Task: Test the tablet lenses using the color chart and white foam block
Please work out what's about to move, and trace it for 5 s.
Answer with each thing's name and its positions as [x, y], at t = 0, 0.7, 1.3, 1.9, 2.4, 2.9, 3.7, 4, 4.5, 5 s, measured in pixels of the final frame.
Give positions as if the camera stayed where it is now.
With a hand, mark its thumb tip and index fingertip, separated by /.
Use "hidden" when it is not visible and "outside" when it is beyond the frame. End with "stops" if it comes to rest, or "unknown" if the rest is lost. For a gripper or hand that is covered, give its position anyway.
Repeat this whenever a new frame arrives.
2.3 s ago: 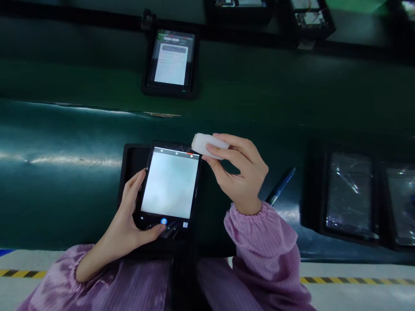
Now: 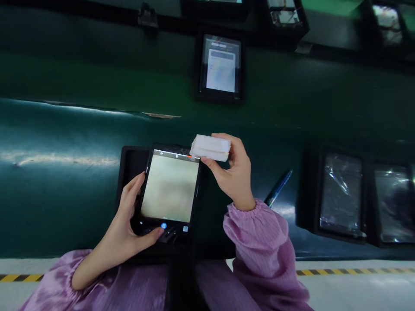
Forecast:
white foam block: [211, 148] [212, 148] [240, 138] [247, 149] [230, 145] [211, 143] [208, 142] [209, 143] [207, 144] [206, 145]
right hand: [200, 155]/[209, 137] [204, 156]/[213, 136] [243, 147]/[257, 117] [248, 153]/[255, 143] [225, 151]/[232, 136] [206, 148]/[205, 138] [206, 147]/[205, 137] [205, 148]/[204, 137] [204, 149]/[204, 138] [202, 151]/[203, 140]

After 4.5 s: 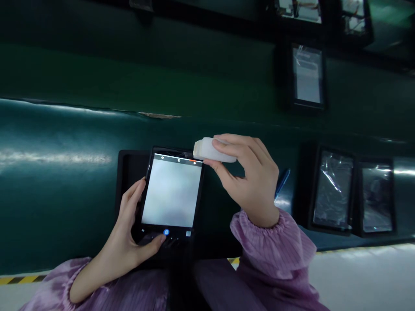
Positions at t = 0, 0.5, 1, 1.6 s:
white foam block: [214, 150] [213, 152] [210, 153] [205, 154]
right hand: [210, 154]/[212, 146] [207, 157]/[211, 148] [205, 158]/[210, 150] [200, 160]/[205, 150]

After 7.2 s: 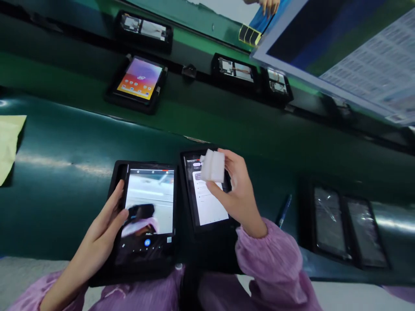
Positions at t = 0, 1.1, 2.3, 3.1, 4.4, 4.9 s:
white foam block: [213, 166] [171, 152] [172, 155] [172, 156] hidden hidden
tablet with colorful home screen, in tray: [139, 80] [139, 80] [139, 80] [139, 80] [139, 80] [223, 110]
left hand: [126, 205]/[120, 182] [145, 231]/[123, 183] [147, 235]/[128, 183] [147, 234]/[128, 183] unknown
right hand: [206, 179]/[217, 150] [166, 168]/[178, 141] [164, 172]/[177, 143] [164, 173]/[175, 145] [230, 129]/[237, 115] [228, 133]/[234, 126]

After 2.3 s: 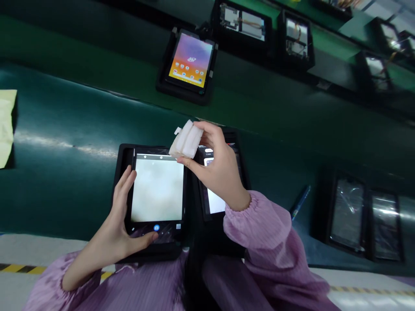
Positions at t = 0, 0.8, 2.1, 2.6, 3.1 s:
black tablet with camera preview: [158, 194] [157, 195] hidden hidden [115, 197]
white foam block: [186, 140] [185, 141] hidden hidden [278, 163]
tablet with colorful home screen, in tray: [191, 62] [191, 62] [191, 62] [290, 61] outside
right hand: [175, 159]/[191, 125] [175, 160]/[189, 127] [251, 110]/[261, 92] [247, 115]/[255, 107] [273, 90]/[278, 87]

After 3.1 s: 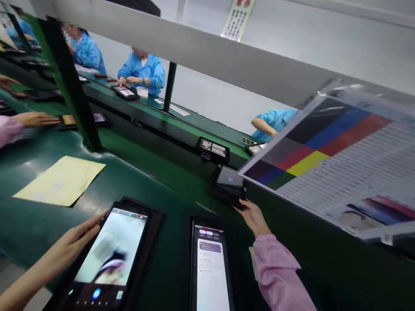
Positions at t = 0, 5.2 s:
black tablet with camera preview: [112, 255] outside
white foam block: [253, 262] outside
black tablet tray: [117, 263] outside
left hand: [103, 220]/[106, 215] outside
right hand: [239, 199]/[242, 197] outside

